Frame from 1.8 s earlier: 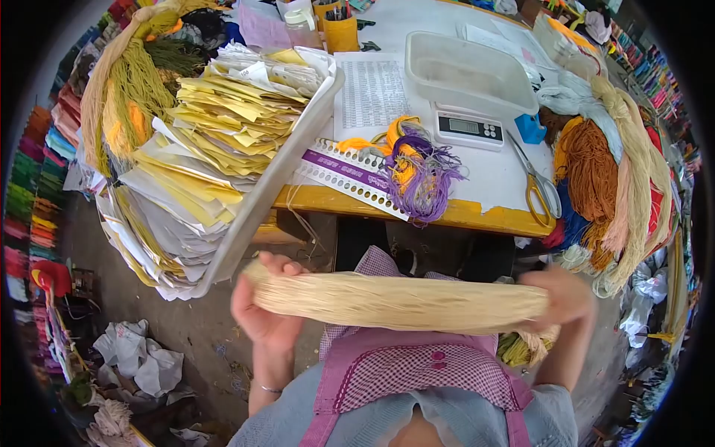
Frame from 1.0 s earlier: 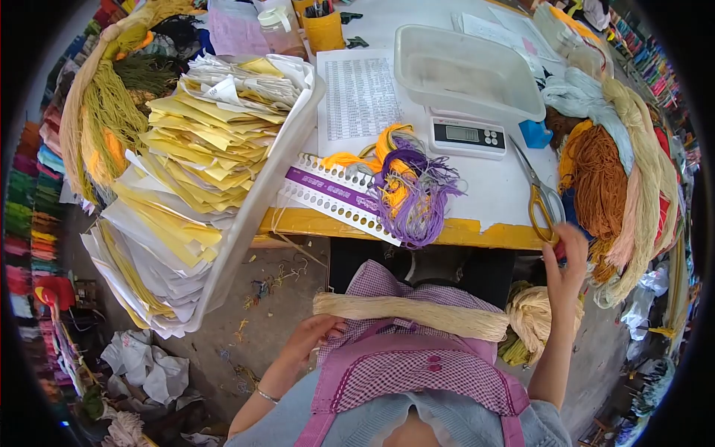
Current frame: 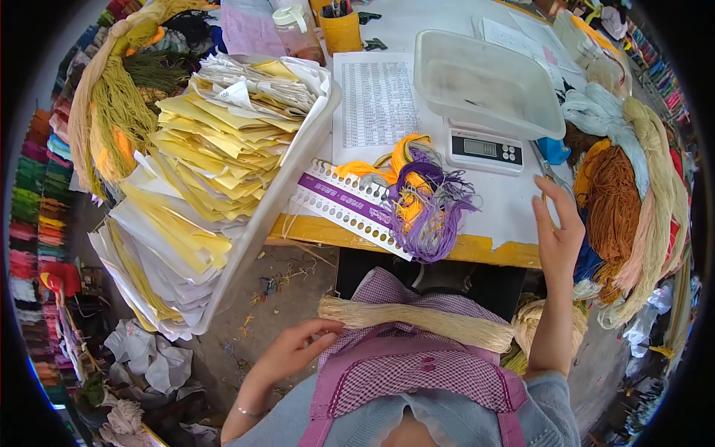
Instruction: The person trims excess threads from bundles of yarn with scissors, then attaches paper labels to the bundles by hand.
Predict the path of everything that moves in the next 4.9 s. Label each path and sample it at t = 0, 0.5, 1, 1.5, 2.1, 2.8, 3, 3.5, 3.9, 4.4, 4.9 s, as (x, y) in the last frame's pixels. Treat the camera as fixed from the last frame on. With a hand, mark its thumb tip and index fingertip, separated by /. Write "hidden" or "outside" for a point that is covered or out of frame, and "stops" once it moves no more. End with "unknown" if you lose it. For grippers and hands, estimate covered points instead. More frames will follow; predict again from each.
bunch of yellow and white label sheets: (248, 94) (248, 94) (250, 89) (252, 86) (233, 89) (246, 74) (245, 70) (252, 73) (251, 70) stops
left hand: (331, 339)/(339, 328) (166, 201)/(169, 179) (177, 179)/(180, 163) (174, 163)/(180, 154) (292, 143)/(296, 120) (229, 205)/(226, 177) (222, 207)/(219, 177) (197, 150)/(195, 152) (195, 126)/(197, 127) (198, 134)/(208, 125) (194, 134)/(206, 109)
right hand: (537, 203)/(543, 185) (291, 156)/(281, 121) (253, 95)/(247, 69) (258, 89)/(242, 58) (210, 117)/(204, 105) (239, 105)/(230, 82) (250, 86)/(220, 71) (250, 79)/(234, 84) (237, 113)/(239, 82) (240, 132)/(240, 82) (251, 98)/(244, 88)

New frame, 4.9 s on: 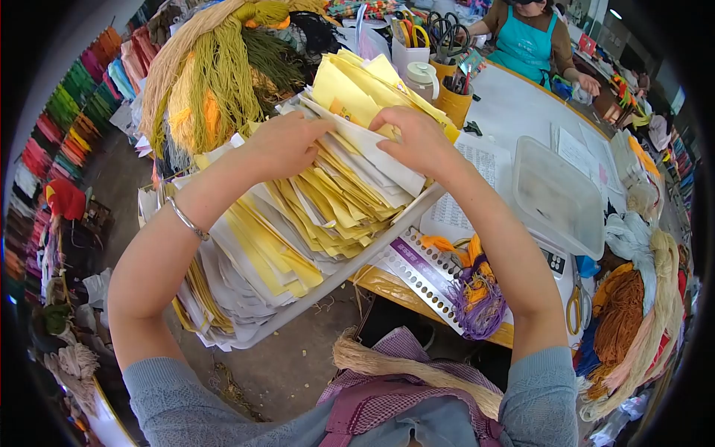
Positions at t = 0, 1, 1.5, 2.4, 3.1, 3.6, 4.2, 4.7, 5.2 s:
left hand: (311, 150)/(329, 130) (318, 139)/(317, 138) (315, 150)/(314, 154) (310, 150)/(308, 150) (327, 149)/(330, 135) (327, 152)/(325, 148) (324, 149)/(320, 147) (333, 133)/(341, 105) (330, 153)/(327, 139)
right hand: (382, 144)/(378, 130) (387, 141)/(379, 129) (385, 141)/(379, 130) (383, 145)/(399, 142) (384, 148)/(403, 141) (381, 140)/(404, 141) (383, 140)/(397, 142) (394, 145)/(390, 137) (397, 139)/(394, 131)

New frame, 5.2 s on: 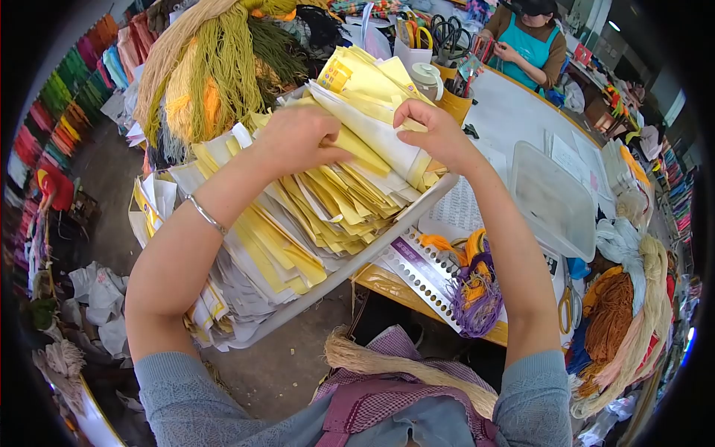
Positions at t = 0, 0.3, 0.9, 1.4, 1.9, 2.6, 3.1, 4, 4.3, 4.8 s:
white sheet of numbered labels: hidden hidden hidden (380, 139) (385, 145) (380, 129) (345, 102) (217, 69) (364, 281) (438, 344)
bunch of yellow and white label sheets: (374, 98) (373, 97) (375, 96) (375, 94) (375, 94) (371, 74) (409, 118) (371, 138) stops
left hand: (335, 148)/(333, 133) (351, 141)/(355, 118) (355, 140)/(349, 122) (343, 146)/(337, 115) (347, 144)/(343, 122) (336, 123)/(344, 115) (323, 81)/(330, 85) outside (320, 261)/(306, 217) (432, 315)/(422, 320)
right hand: (402, 137)/(400, 129) (405, 135)/(397, 128) (391, 146)/(390, 133) (394, 140)/(404, 139) (390, 143)/(416, 137) (424, 87)/(389, 112) (379, 141)/(388, 138) (358, 198)/(355, 190) (418, 262)/(419, 251) (489, 267)/(495, 253)

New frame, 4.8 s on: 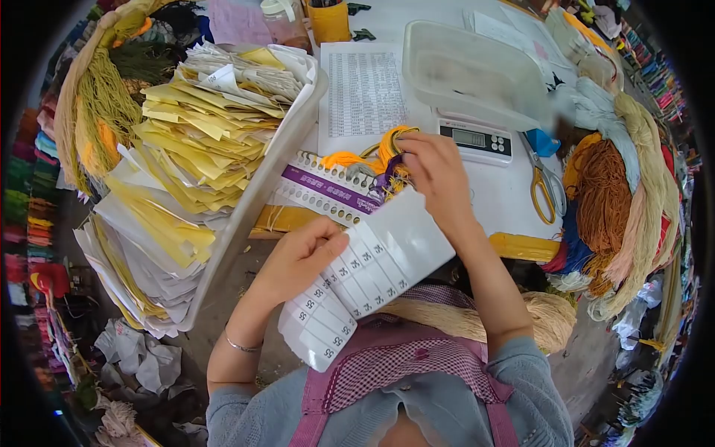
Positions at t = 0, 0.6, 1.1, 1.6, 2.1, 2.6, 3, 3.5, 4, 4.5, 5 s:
white sheet of numbered labels: (363, 274) (387, 308) (398, 269) (408, 256) (408, 237) (447, 228) (458, 238) (423, 265) (449, 329) (473, 297) (468, 285)
small white number label: hidden hidden hidden hidden hidden hidden hidden hidden hidden (500, 270) (530, 257)
left hand: (343, 243)/(338, 251) (424, 251)/(414, 243) (384, 163)/(407, 181) (352, 291)/(352, 210) (361, 205)/(376, 205) (370, 166)/(375, 164) (424, 322)/(413, 250) (415, 299)/(403, 249) (445, 352)/(454, 313) (468, 296)/(470, 280) (449, 276)/(455, 268)
right hand: (401, 166)/(404, 149) (425, 287)/(417, 268) (430, 267)/(427, 257) (432, 243)/(428, 236) (453, 252)/(448, 238) (483, 259)/(477, 248) (483, 259)/(483, 226) (471, 352)/(478, 339) (471, 341)/(478, 317) (517, 268)/(507, 262) (531, 272)/(536, 262)

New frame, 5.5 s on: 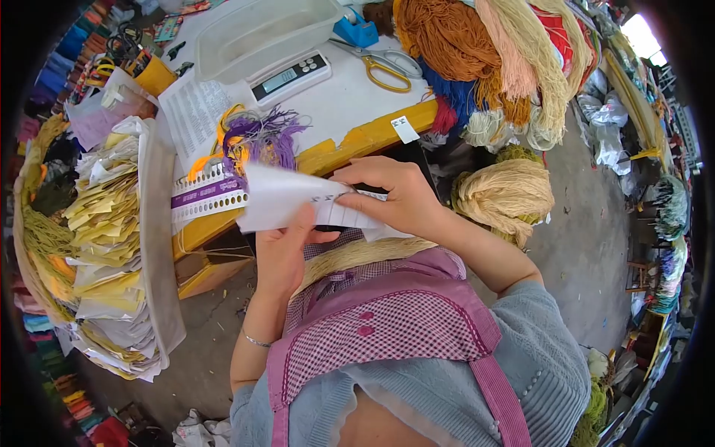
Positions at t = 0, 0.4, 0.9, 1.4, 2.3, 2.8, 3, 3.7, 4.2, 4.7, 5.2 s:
white sheet of numbered labels: (307, 203) (309, 206) (304, 199) (294, 193) (279, 202) (288, 203) (283, 203) (279, 199) (275, 202) (246, 190) (284, 181)
small white number label: hidden (342, 188) (346, 163) (414, 114) stops
small white number label: hidden hidden hidden hidden hidden (381, 152) (391, 144) (386, 130) stops
small white number label: hidden hidden hidden hidden hidden (363, 150) (378, 143) (371, 134) stops
small white number label: hidden hidden hidden hidden hidden hidden hidden (300, 182) (352, 151) hidden hidden
left hand: (305, 207)/(311, 190) (308, 211)/(310, 193) (300, 213)/(299, 195) (277, 206)/(283, 192) (270, 200)/(278, 192) (255, 204)/(264, 196) (252, 204)/(261, 194) (256, 201)/(264, 185) (237, 205)/(247, 192) (195, 192)/(217, 166) (267, 227)/(242, 152)
right hand: (348, 204)/(340, 179) (343, 194)/(334, 189) (360, 160)/(348, 163) (433, 129)/(422, 116) (307, 201)/(302, 192) (373, 140)/(378, 133) (383, 131)/(391, 123) (324, 195)/(310, 177) (356, 146)/(359, 139) (335, 194)/(305, 132) (289, 127)/(275, 125)

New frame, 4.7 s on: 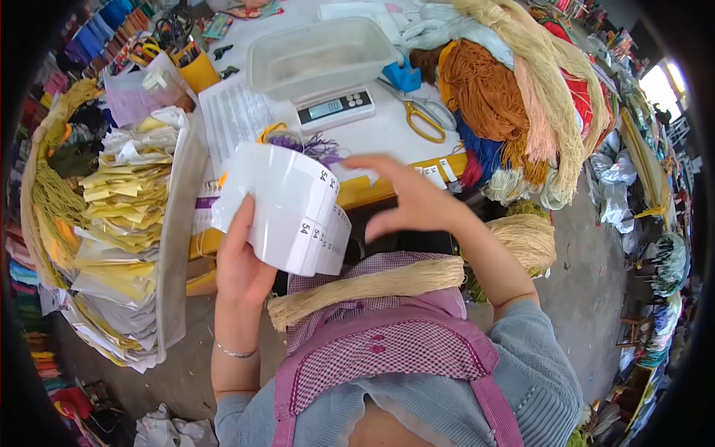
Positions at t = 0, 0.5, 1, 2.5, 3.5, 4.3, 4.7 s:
cream yarn skein: (369, 286) (369, 286) (369, 286) (321, 252) (226, 303) (251, 280) (299, 257)
white sheet of numbered labels: (288, 210) (331, 209) (109, 158) (105, 213) stops
left hand: (239, 201)/(263, 180) (313, 250)/(304, 176) (89, 185)/(86, 144) (368, 317)/(352, 310) (88, 341)/(96, 277) (303, 298)/(249, 207) (261, 293)/(261, 273)
right hand: (371, 229)/(353, 167) (340, 160)/(324, 154) (252, 155)/(242, 167) (335, 257)/(324, 260) (370, 251)/(365, 242) (285, 303)/(261, 257) (319, 248)/(294, 262)

